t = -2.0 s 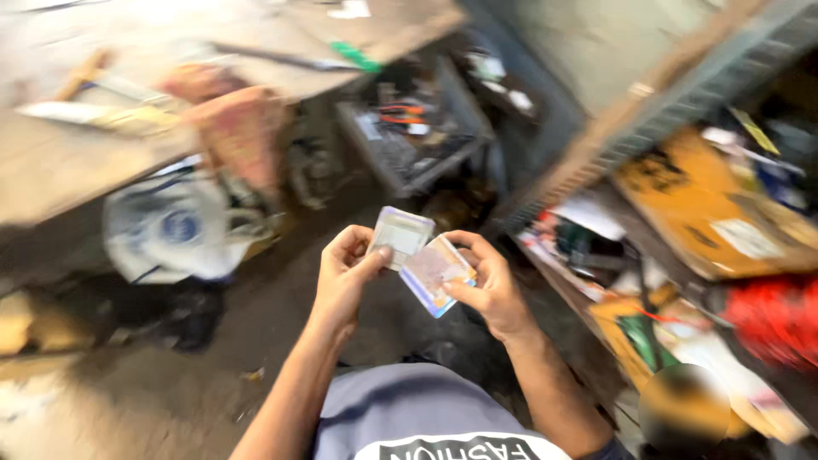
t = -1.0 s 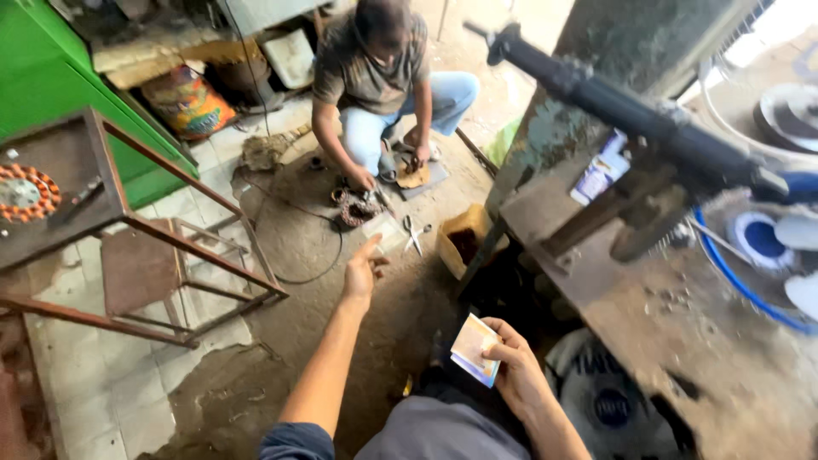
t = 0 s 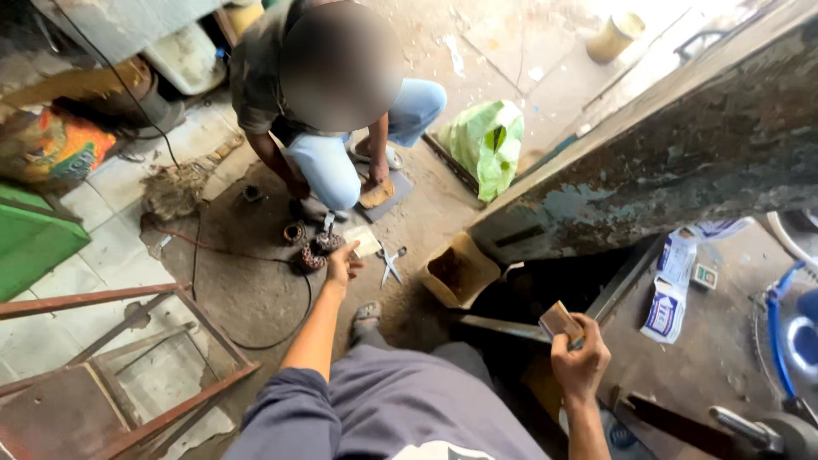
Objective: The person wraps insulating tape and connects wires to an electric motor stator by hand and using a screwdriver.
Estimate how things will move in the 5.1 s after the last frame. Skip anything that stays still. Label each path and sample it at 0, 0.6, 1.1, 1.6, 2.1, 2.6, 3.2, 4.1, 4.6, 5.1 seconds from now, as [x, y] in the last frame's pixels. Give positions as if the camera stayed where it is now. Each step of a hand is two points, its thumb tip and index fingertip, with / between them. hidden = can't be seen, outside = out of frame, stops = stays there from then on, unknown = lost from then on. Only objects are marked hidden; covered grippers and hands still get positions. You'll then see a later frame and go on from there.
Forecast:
single pale banknote: [362, 240] [338, 220] [337, 210] [398, 171] [398, 171] [398, 171] [398, 171] hidden hidden hidden
folded bundle of banknotes: [560, 325] [563, 333] [565, 334] [466, 310] [449, 276] [374, 249] [360, 227] [362, 228] [392, 189] [392, 189]
left hand: [354, 242]/[362, 241] [335, 227]/[343, 227] [326, 219]/[334, 218] [462, 288]/[468, 285] [452, 275]/[457, 260] [365, 236]/[370, 229] [362, 237]/[363, 220] [369, 238]/[367, 220] [373, 267]/[372, 243] [310, 240]/[350, 232]
right hand: [567, 334]/[573, 317] [566, 333]/[569, 315] [566, 332]/[571, 315] [480, 302]/[474, 272] [459, 281]/[473, 256] [601, 321]/[650, 299] [581, 332]/[611, 314] [584, 335]/[607, 318] stops

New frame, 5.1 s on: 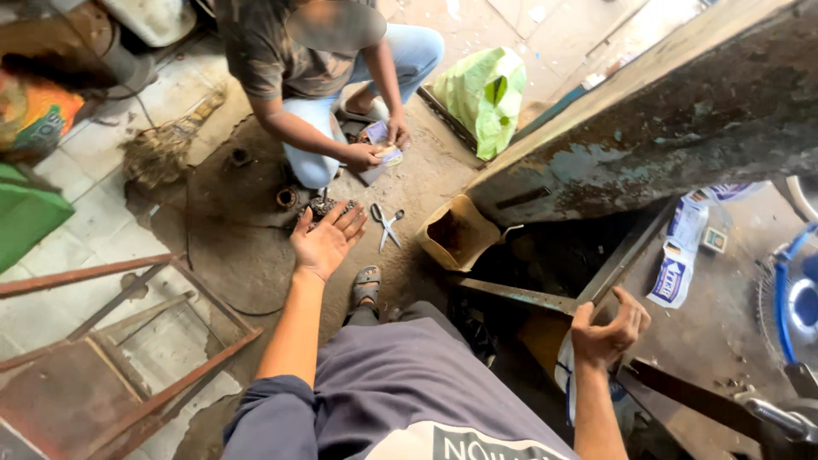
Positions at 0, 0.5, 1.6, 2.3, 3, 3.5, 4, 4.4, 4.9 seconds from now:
blue and white BELL paper wrapper: [681, 249] [681, 249] [692, 233] [603, 295] [470, 355] [450, 366] [453, 376] [448, 378] [443, 374]
left hand: [306, 210]/[348, 199] [245, 378]/[291, 322] [293, 404]/[365, 324] [298, 402]/[391, 329] [338, 398]/[423, 341] [345, 395]/[422, 343] [343, 394]/[417, 343] [339, 384]/[416, 342] [339, 394]/[415, 343]
right hand: [592, 305]/[614, 290] [588, 324]/[606, 309] [667, 284]/[673, 284] [591, 331]/[598, 314] [466, 379]/[469, 361] [453, 393]/[457, 373] [453, 409]/[457, 392] [448, 412]/[451, 393] [452, 397]/[457, 382]

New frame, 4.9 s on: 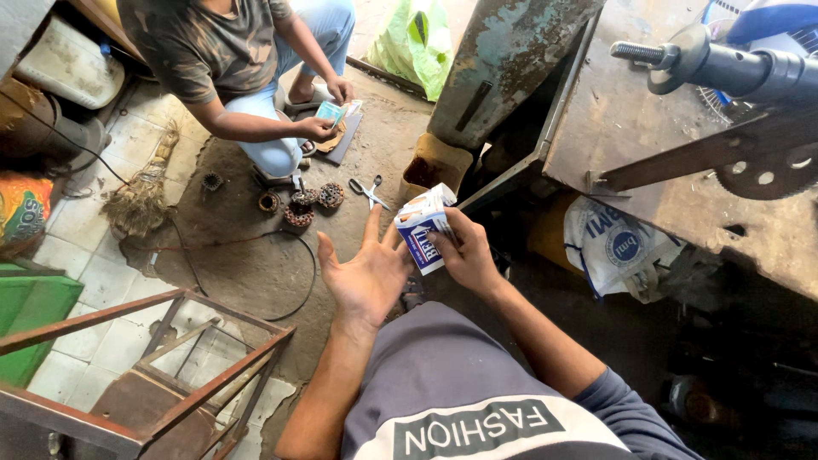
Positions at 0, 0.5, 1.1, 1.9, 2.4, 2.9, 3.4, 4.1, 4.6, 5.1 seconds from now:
blue and white BELL paper wrapper: [423, 230] [423, 234] [431, 232] [421, 233] [424, 226] [432, 211] [426, 213] [422, 218] [421, 228] [420, 236]
left hand: [316, 232]/[381, 199] [317, 234]/[382, 205] [314, 240]/[377, 205] [320, 240]/[376, 207] [330, 236]/[374, 204] [390, 247]/[373, 217] [393, 247]/[368, 223] stops
right hand: [430, 233]/[428, 217] [424, 242]/[421, 223] [434, 240]/[432, 212] [428, 239]/[425, 213] [432, 231]/[431, 205] [431, 223]/[444, 185] [421, 240]/[449, 182] [419, 248]/[445, 186] [414, 253]/[436, 193] [411, 261]/[434, 199]

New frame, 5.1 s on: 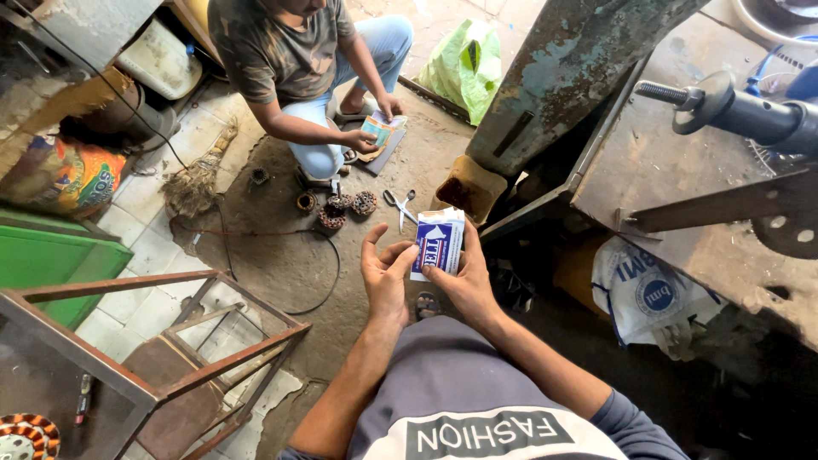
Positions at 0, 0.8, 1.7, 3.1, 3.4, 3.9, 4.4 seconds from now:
blue and white BELL paper wrapper: [437, 245] [520, 313] outside outside outside outside outside
left hand: [413, 249]/[386, 224] [453, 251]/[450, 221] outside outside outside outside outside
right hand: [425, 267]/[456, 212] [501, 330]/[537, 300] outside outside outside outside outside

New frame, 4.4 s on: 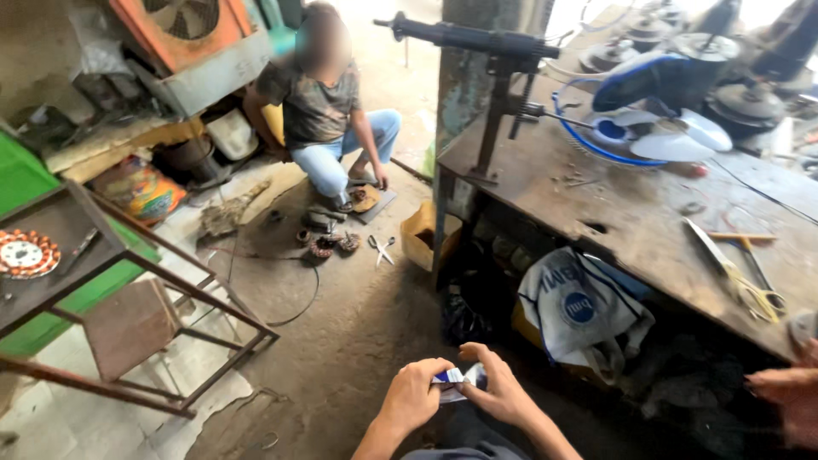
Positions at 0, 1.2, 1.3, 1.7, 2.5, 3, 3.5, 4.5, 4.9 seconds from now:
blue and white BELL paper wrapper: [456, 381] [309, 229] [295, 224] [257, 215] [251, 217] [252, 210] [260, 209] hidden hidden
left hand: [437, 381]/[452, 366] [303, 209]/[302, 203] [291, 204]/[291, 197] [256, 204]/[256, 199] [243, 207]/[246, 207] [242, 210]/[246, 210] [258, 213]/[259, 212] [221, 241]/[215, 244] [138, 329]/[137, 334]
right hand: [460, 383]/[462, 350] [313, 212]/[316, 201] [307, 213]/[304, 202] [268, 199]/[257, 182] [261, 210]/[248, 205] [254, 209]/[246, 207] [263, 199]/[261, 202] [263, 230]/[261, 238] [211, 241]/[208, 243]

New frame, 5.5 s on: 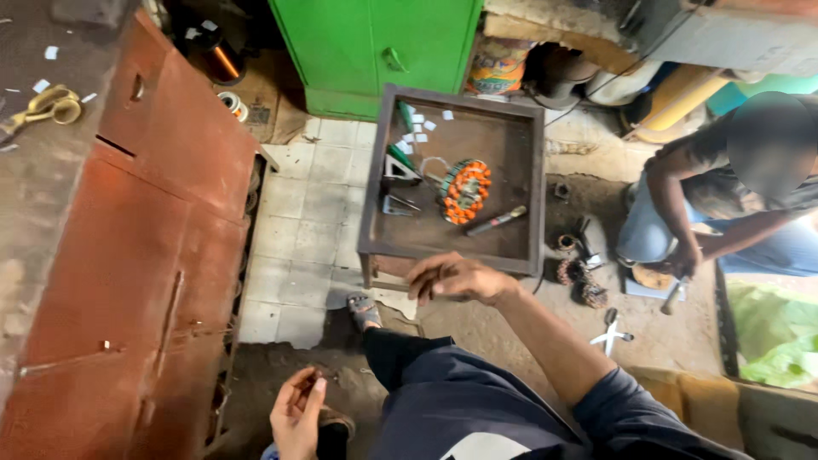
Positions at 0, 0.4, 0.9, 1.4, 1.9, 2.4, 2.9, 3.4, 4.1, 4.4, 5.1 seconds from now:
left hand: [318, 386]/[309, 373] [197, 280]/[192, 276] [243, 71]/[247, 67] outside outside outside outside outside outside outside outside
right hand: [437, 292]/[409, 283] [252, 205]/[246, 201] [332, 64]/[351, 48] outside outside outside outside outside outside outside outside

